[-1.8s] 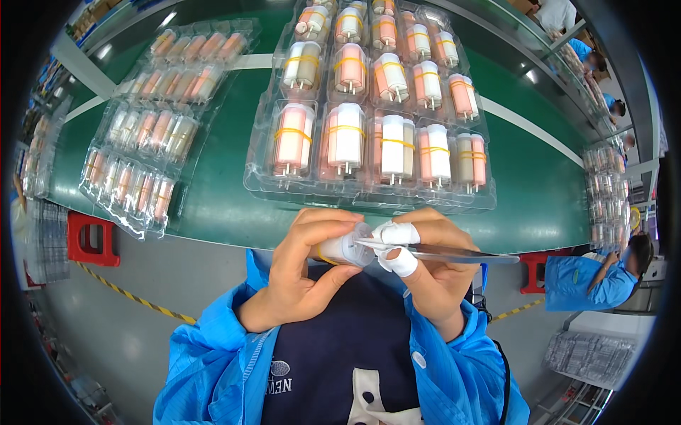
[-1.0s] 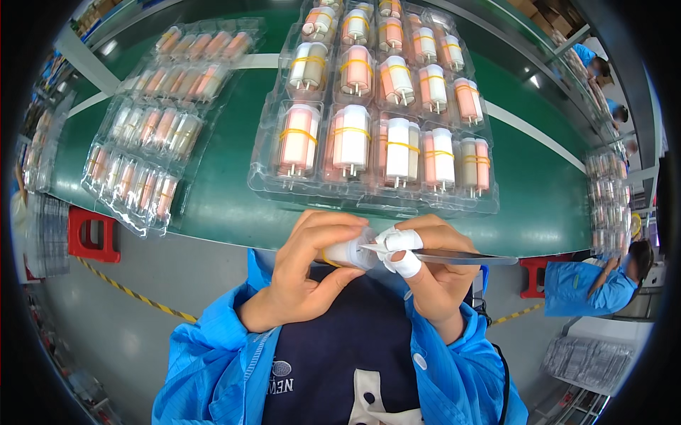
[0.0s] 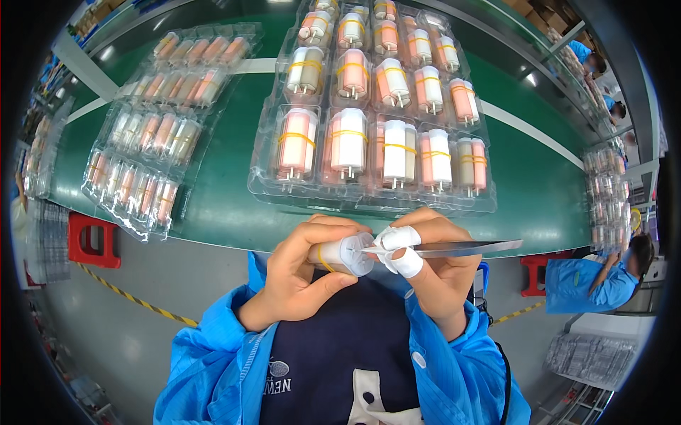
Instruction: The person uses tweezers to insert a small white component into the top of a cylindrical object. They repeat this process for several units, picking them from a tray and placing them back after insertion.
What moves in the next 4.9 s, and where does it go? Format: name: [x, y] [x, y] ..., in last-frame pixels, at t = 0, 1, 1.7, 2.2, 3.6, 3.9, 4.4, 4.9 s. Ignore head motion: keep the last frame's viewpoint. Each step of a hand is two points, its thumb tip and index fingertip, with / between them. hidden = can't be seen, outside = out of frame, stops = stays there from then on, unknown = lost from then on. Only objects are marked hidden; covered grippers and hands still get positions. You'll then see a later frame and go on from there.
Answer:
metal tweezers: [441, 249] [438, 249] [439, 249] [439, 252] [443, 261] [441, 264] stops

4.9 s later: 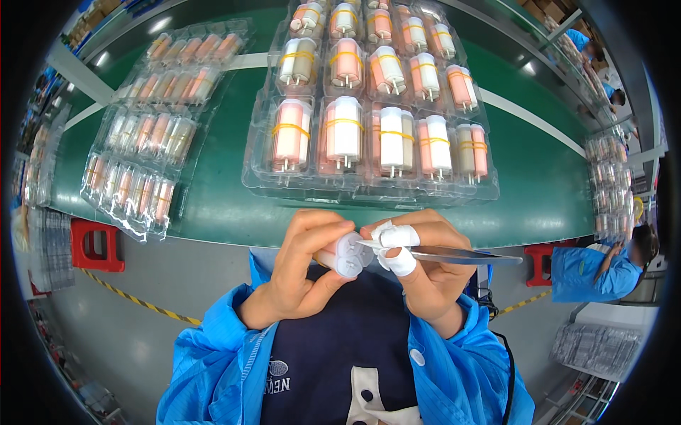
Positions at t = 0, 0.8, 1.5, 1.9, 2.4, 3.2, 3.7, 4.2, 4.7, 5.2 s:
metal tweezers: [438, 253] [437, 254] [437, 255] [432, 218] [434, 241] [433, 225] [435, 239] [429, 246] stops
rubber-banded tube bundle with white cap: [344, 254] [343, 254] [340, 253] [344, 258] [338, 248] [339, 256] [333, 242] stops
left hand: [356, 275]/[346, 224] [355, 275]/[346, 224] [353, 268]/[352, 227] [354, 271]/[353, 228] [344, 275]/[343, 218] [355, 272]/[349, 225] [352, 263]/[330, 220] [352, 261]/[343, 220] stops
right hand: [383, 255]/[387, 233] [381, 254]/[385, 233] [376, 249]/[376, 239] [381, 239]/[376, 228] [380, 246]/[381, 225] [368, 237]/[370, 227] [385, 248]/[390, 221] [373, 249]/[377, 226] stops

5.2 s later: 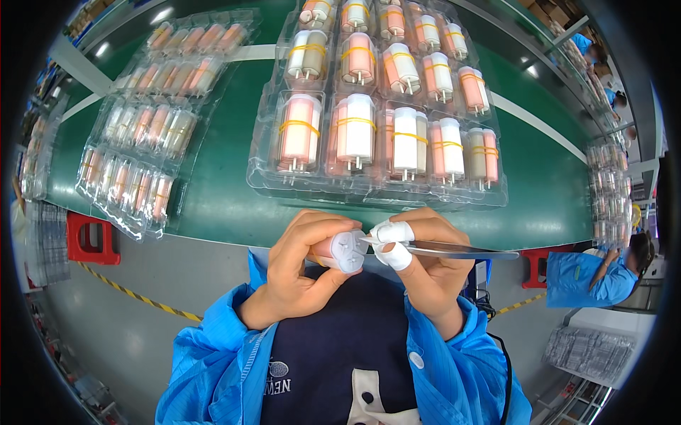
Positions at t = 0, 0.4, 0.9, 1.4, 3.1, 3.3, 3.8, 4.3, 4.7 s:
metal tweezers: [437, 249] [436, 247] [447, 227] [446, 236] [560, 238] [544, 210] [522, 206] stops
rubber-banded tube bundle with white cap: [340, 251] [340, 249] [340, 254] [332, 236] [323, 241] [260, 174] [311, 147] [335, 155] [357, 201]
left hand: [357, 266]/[348, 225] [352, 262]/[348, 224] [353, 273]/[343, 223] [342, 264]/[332, 200] [324, 273]/[335, 181] [239, 235]/[283, 91] [250, 181]/[349, 74] [296, 191]/[362, 79] [354, 261]/[395, 116]
right hand: [382, 251]/[387, 234] [379, 248]/[380, 232] [393, 244]/[392, 227] [393, 252]/[400, 229] [556, 236]/[550, 210] [539, 197]/[533, 188] [512, 193]/[508, 188] stops

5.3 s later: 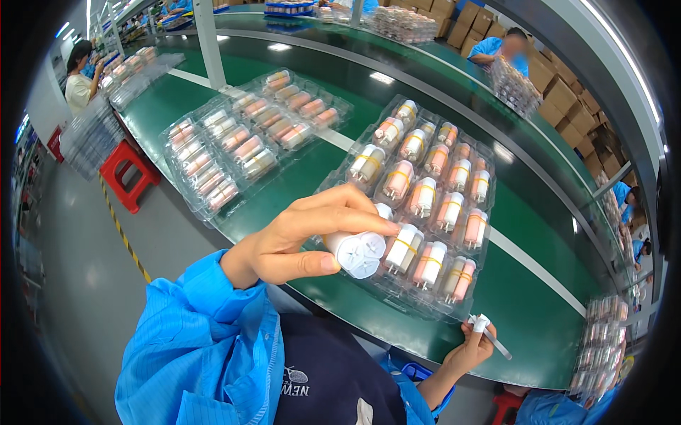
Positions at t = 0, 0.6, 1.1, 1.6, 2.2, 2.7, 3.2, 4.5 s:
rubber-banded tube bundle with white cap: [354, 251] [359, 252] [355, 244] [357, 238] [361, 242] [383, 187] hidden [428, 123]
left hand: [339, 272]/[386, 229] [345, 271]/[385, 230] [343, 259]/[382, 221] [342, 241]/[383, 216] [353, 261]/[386, 218] [385, 196]/[406, 167] [433, 116]/[431, 100] [348, 85]/[344, 77]

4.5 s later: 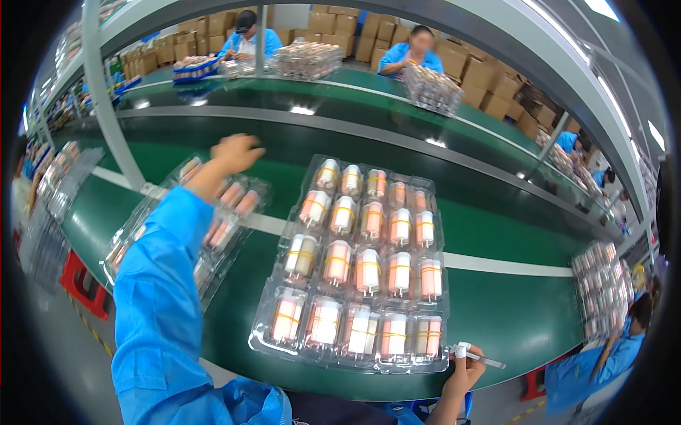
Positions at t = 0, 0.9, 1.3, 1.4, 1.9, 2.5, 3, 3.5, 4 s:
metal tweezers: [476, 357] [461, 351] [460, 348] [478, 355] [413, 406] [403, 402] [397, 398] [397, 396] [389, 398]
rubber-banded tube bundle with white cap: [189, 170] [193, 146] [222, 312] [273, 346] [338, 387] [333, 390] [329, 388] [328, 388] [332, 396]
left hand: [258, 157]/[252, 148] [181, 140]/[193, 138] [217, 320]/[232, 283] [274, 369]/[276, 328] [341, 410]/[349, 374] [330, 412]/[342, 375] [324, 411]/[339, 373] [329, 409]/[338, 376] [333, 413]/[340, 386]
right hand: [460, 347]/[462, 346] [443, 345]/[448, 345] [445, 344]/[449, 342] [461, 347]/[466, 342] [372, 412]/[385, 392] [359, 401]/[365, 386] [355, 397]/[360, 384] [355, 395]/[357, 384] [356, 399]/[351, 392]

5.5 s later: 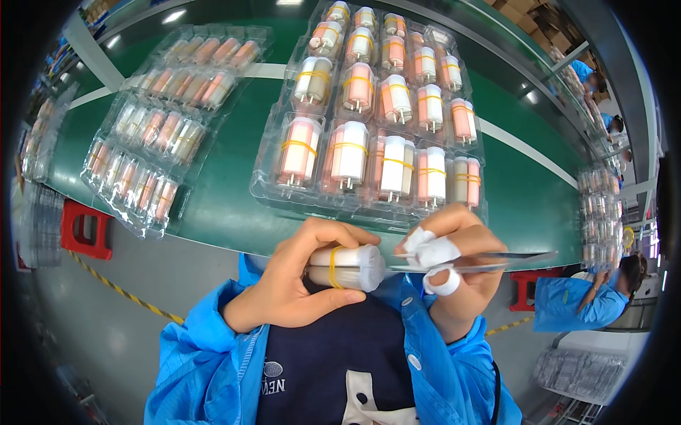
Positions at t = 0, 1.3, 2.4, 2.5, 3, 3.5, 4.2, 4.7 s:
metal tweezers: [473, 261] [431, 276] [427, 272] [427, 271] [423, 263] [434, 248] [434, 254] [431, 253]
rubber-banded tube bundle with white cap: [346, 268] [335, 255] [334, 255] [332, 255] [329, 250] [331, 255] stops
left hand: [361, 294]/[361, 240] [354, 278]/[351, 231] [352, 276]/[349, 232] [351, 276]/[349, 233] [347, 268]/[345, 226] [346, 274]/[345, 230] [346, 283]/[351, 236] [344, 282]/[348, 235]
right hand: [410, 276]/[413, 252] [372, 279]/[382, 253] [371, 272]/[375, 254] [372, 271]/[375, 254] [368, 261]/[369, 246] [378, 259]/[379, 240] stops

